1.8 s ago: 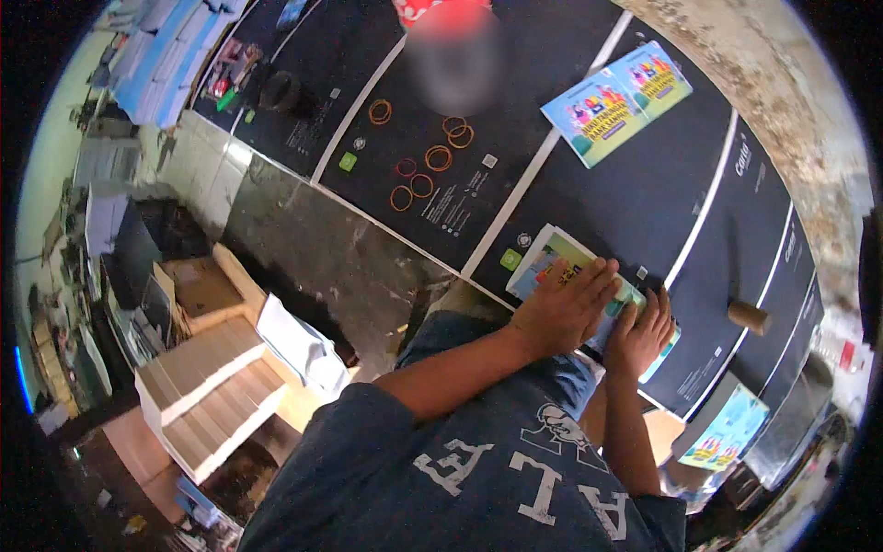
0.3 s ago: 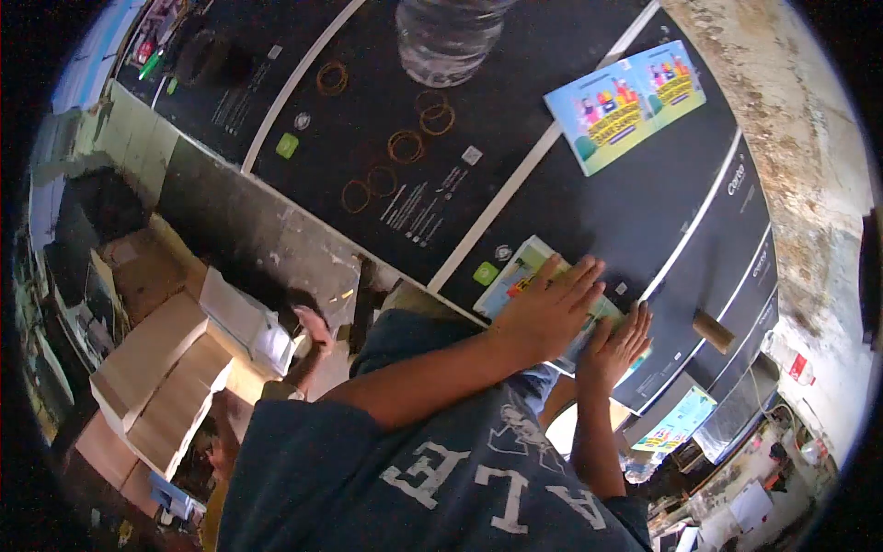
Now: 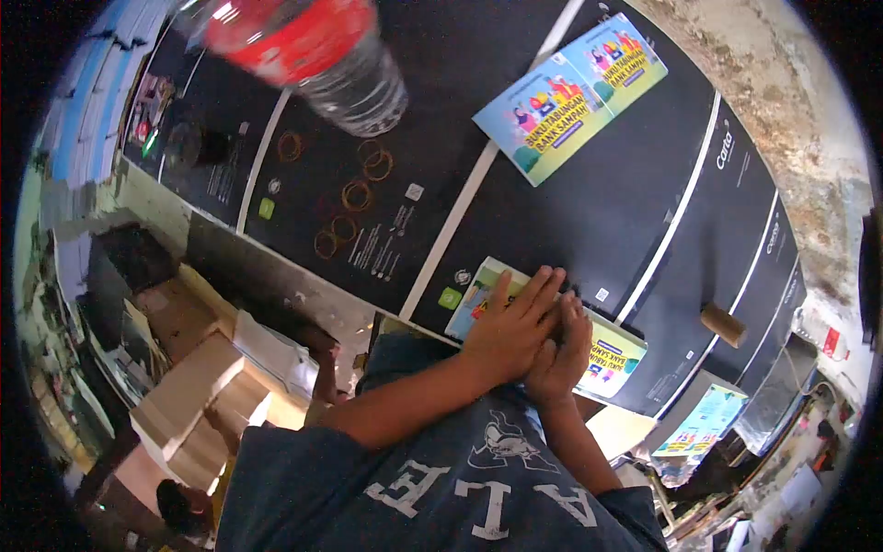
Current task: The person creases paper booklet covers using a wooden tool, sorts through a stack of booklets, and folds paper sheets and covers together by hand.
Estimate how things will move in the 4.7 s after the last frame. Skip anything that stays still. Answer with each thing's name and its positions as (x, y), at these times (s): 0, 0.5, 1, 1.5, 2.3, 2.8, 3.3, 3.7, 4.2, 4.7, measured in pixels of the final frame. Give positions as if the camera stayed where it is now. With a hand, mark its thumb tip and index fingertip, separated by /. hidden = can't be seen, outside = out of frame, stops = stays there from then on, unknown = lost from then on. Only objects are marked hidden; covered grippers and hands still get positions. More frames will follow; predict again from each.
stack of colorful folded booklet covers: (546, 328) (570, 334) (572, 340) (587, 346) (559, 346) (551, 340) (555, 341) (550, 338) (556, 340) (571, 344)
cylindrical wooden creasing tool: (723, 324) (723, 324) (723, 324) (723, 324) (632, 419) (575, 412) (534, 391) (524, 381) (496, 365) (540, 390)
left hand: (548, 339)/(564, 296) (537, 316)/(554, 282) (528, 319)/(551, 286) (543, 341)/(553, 294) (561, 348)/(576, 309) (541, 340)/(571, 304) (536, 346)/(575, 322) (532, 335)/(575, 318) (530, 341)/(573, 323) (532, 345)/(580, 327)
right hand: (548, 336)/(571, 302) (531, 351)/(567, 319) (540, 404)/(605, 364) (568, 424)/(624, 376) (650, 438)/(637, 437) (635, 419)/(584, 409) (520, 425)/(524, 441) (498, 401)/(510, 420) (472, 387)/(484, 404) (527, 423)/(538, 426)

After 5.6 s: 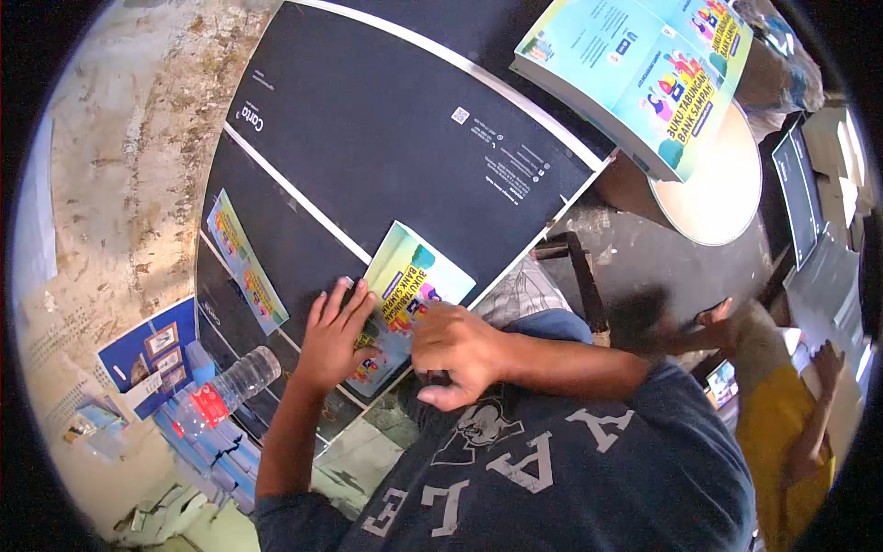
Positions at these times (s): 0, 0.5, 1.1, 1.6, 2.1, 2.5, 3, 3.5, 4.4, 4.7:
stack of colorful folded booklet covers: (395, 304) (384, 314) (371, 327) (375, 328) (376, 329) (376, 330) (371, 338) (374, 335) (401, 308) (415, 286)
cylindrical wooden creasing tool: (435, 345) (418, 363) (375, 387) (371, 392) (357, 400) (352, 394) (333, 413) (353, 406) (373, 418) (413, 360)
left hand: (374, 353)/(370, 294) (367, 352)/(368, 298) (359, 334)/(347, 310) (369, 330)/(353, 299) (371, 332)/(362, 297) (377, 346)/(372, 308) (370, 343)/(359, 305) (374, 342)/(362, 304) (388, 324)/(386, 295) (404, 324)/(399, 282)
right hand: (422, 398)/(436, 371) (417, 405)/(423, 381) (369, 405)/(388, 396) (357, 391)/(384, 390) (352, 394)/(359, 391) (346, 402)/(354, 393) (334, 422)/(343, 425) (358, 427)/(360, 434) (356, 454)/(383, 450) (384, 399)/(399, 396)

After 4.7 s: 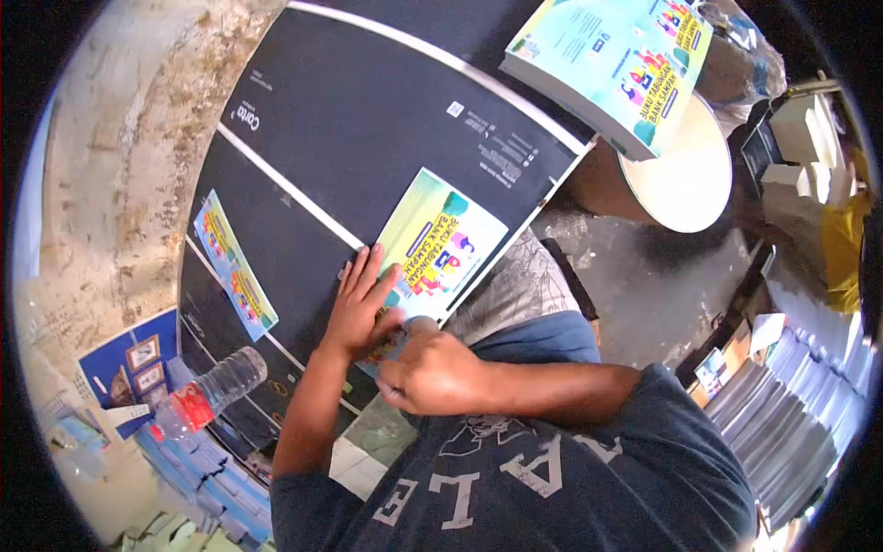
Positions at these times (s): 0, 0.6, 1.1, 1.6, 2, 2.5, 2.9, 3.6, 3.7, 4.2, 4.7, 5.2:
stack of colorful folded booklet covers: (414, 270) (414, 274) (412, 272) (400, 280) (412, 269) (415, 268) (418, 265) (397, 290) (396, 291) (388, 302) (388, 299) (397, 291)
cylindrical wooden creasing tool: (419, 338) (511, 239) (504, 235) (421, 319) (431, 314) (437, 312) (495, 250) (393, 352) (399, 344) (376, 370) (360, 386) (353, 398)
left hand: (404, 310)/(398, 267) (401, 321)/(393, 271) (407, 313)/(395, 268) (387, 295)/(354, 249) (391, 318)/(377, 310) (397, 293)/(367, 258) (394, 290)/(385, 258) (392, 300)/(382, 258) (390, 298)/(382, 258) (389, 309)/(375, 264) (392, 311)/(375, 263) (395, 313)/(377, 259)
right hand: (390, 381)/(406, 376) (484, 298)/(496, 289) (463, 288)/(496, 290) (395, 352)/(411, 346) (399, 362)/(415, 356) (393, 356)/(404, 349) (452, 312)/(474, 305) (383, 374)/(407, 374) (387, 361)/(410, 364) (382, 388)/(388, 389) (368, 414)/(374, 414) (347, 426)/(360, 418)

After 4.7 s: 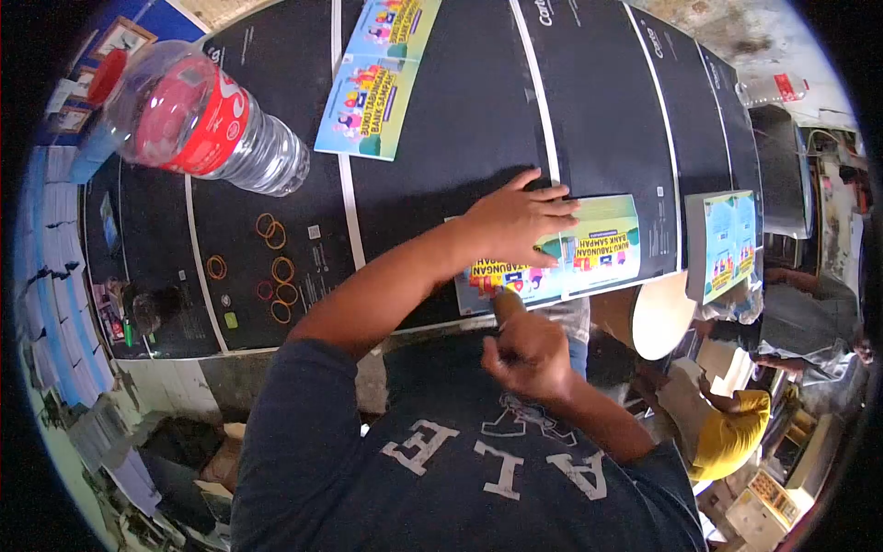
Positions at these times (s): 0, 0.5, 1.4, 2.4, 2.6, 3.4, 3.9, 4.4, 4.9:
stack of colorful folded booklet covers: (555, 253) (567, 253) (552, 239) (568, 256) (563, 258) (568, 257) (570, 244) (580, 239) (595, 248)
cylindrical wooden creasing tool: (508, 312) (521, 321) (578, 276) (594, 316) (571, 314) (505, 331) (610, 297) (652, 282) (601, 287)
left hand: (550, 264)/(572, 220) (549, 267)/(574, 219) (473, 257)/(458, 248) (557, 271)/(580, 243) (558, 269)/(579, 238) (557, 266)/(578, 232) (546, 269)/(565, 228) (573, 265)/(572, 222) (582, 271)/(573, 217)
right hand: (484, 347)/(503, 351) (501, 351)/(519, 349) (579, 304)/(579, 292) (581, 318)/(588, 326) (554, 324)/(568, 328) (478, 365)/(504, 373) (615, 309)/(619, 313) (666, 283)/(668, 290) (588, 295)/(599, 301)

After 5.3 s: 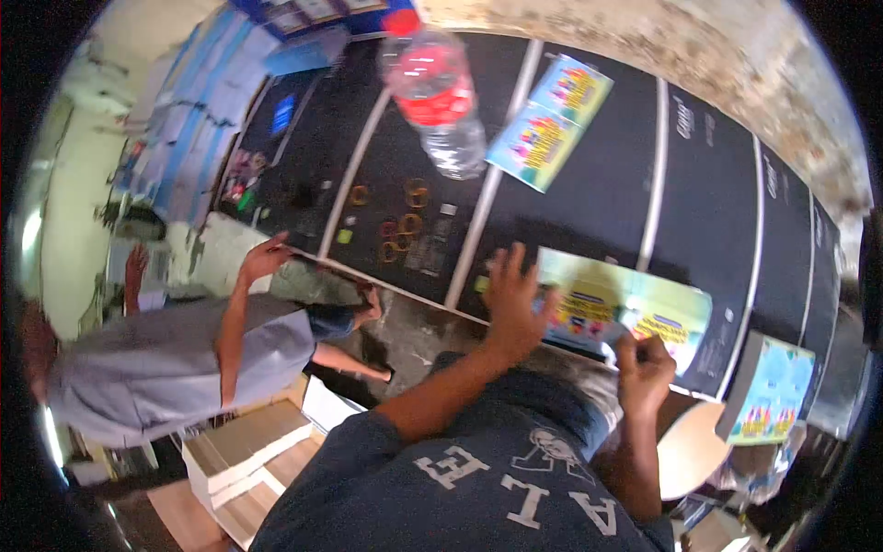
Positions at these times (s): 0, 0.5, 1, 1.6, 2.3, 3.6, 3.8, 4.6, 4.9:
stack of colorful folded booklet covers: (621, 312) (611, 311) (620, 316) (615, 309) (631, 314) (555, 298) (541, 308) (536, 316) (538, 320)
cylindrical wooden creasing tool: (628, 349) (631, 347) (636, 348) (553, 340) (626, 357) (745, 330) stops
left hand: (555, 296)/(534, 262) (553, 286)/(540, 280) (594, 311)/(621, 302) (587, 319)/(616, 297) (589, 320)/(617, 299) (520, 317)/(535, 297) (513, 323)/(522, 310) (496, 330)/(512, 315) (506, 333)/(520, 320)
right hand: (626, 341)/(628, 348) (627, 332)/(630, 351) (628, 335)/(630, 350) (535, 337)/(545, 349) (621, 358)/(628, 358) (700, 472)/(666, 462) (601, 328)/(592, 328) (621, 337)/(621, 322) (572, 357)/(579, 344)

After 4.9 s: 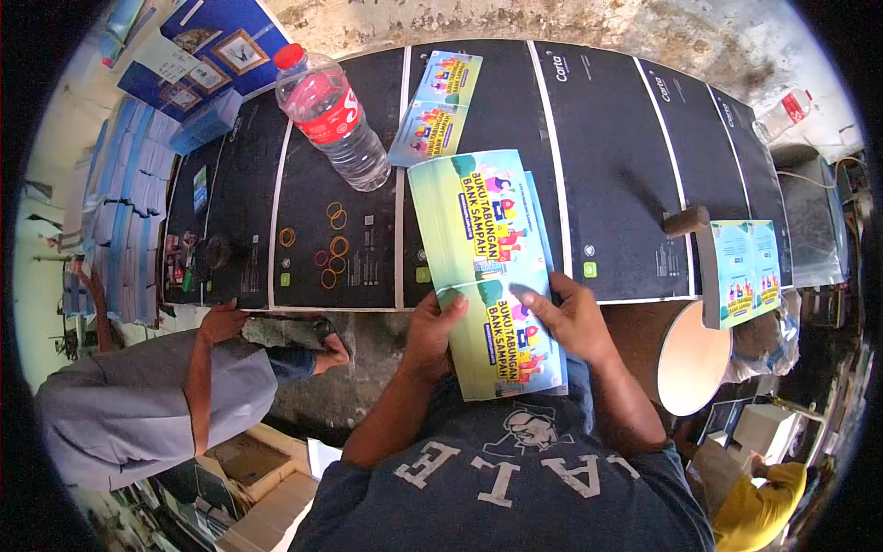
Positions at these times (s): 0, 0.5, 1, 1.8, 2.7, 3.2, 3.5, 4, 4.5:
stack of colorful folded booklet covers: (486, 277) (492, 276) (487, 273) (498, 270) (490, 261) (494, 264) (475, 263) (483, 260) (492, 254)
left hand: (460, 299)/(470, 284) (465, 292)/(474, 280) (454, 291)/(455, 278) (467, 288)/(483, 274) (448, 284)/(465, 270) (456, 286)/(463, 276) (439, 287)/(445, 276) (450, 278)/(461, 268) (441, 278)/(462, 271)
right hand: (529, 297)/(533, 287) (530, 285)/(526, 290) (572, 265)/(561, 269) (533, 295)/(530, 288) (544, 286)/(542, 275) (534, 292)/(537, 287) (569, 274)/(568, 274) (536, 293)/(537, 283) (530, 297)/(542, 293)

